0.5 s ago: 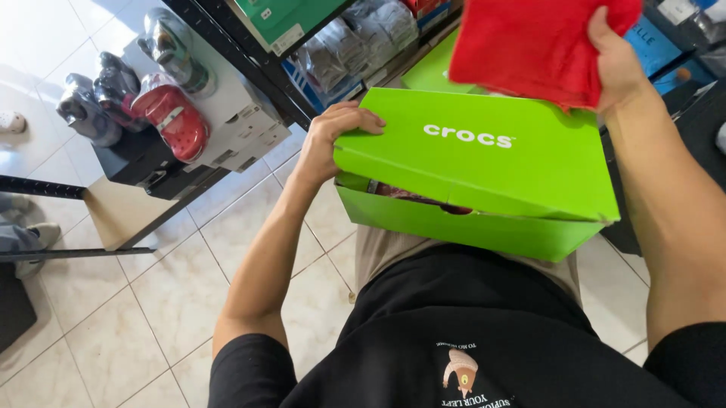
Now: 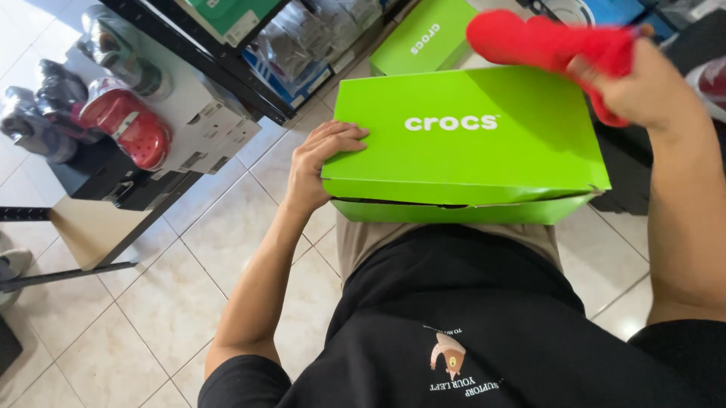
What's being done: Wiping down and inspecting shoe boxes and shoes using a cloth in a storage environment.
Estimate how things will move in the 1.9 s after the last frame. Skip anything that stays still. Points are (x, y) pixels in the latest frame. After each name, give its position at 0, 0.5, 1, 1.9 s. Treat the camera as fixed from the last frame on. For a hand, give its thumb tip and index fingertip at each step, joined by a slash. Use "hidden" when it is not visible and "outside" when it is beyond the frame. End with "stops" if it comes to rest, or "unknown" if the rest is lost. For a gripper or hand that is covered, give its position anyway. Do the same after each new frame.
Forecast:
green Crocs shoe box: (465, 150) (457, 149) (453, 137) (449, 141)
red cloth: (550, 51) (623, 49) (676, 61) (593, 6)
left hand: (362, 162)/(362, 148) (334, 138)/(340, 136) outside/(336, 7) (297, 24)/(315, 15)
right hand: (577, 65)/(567, 36) (660, 42)/(669, 23) outside/(723, 26) (633, 5)/outside

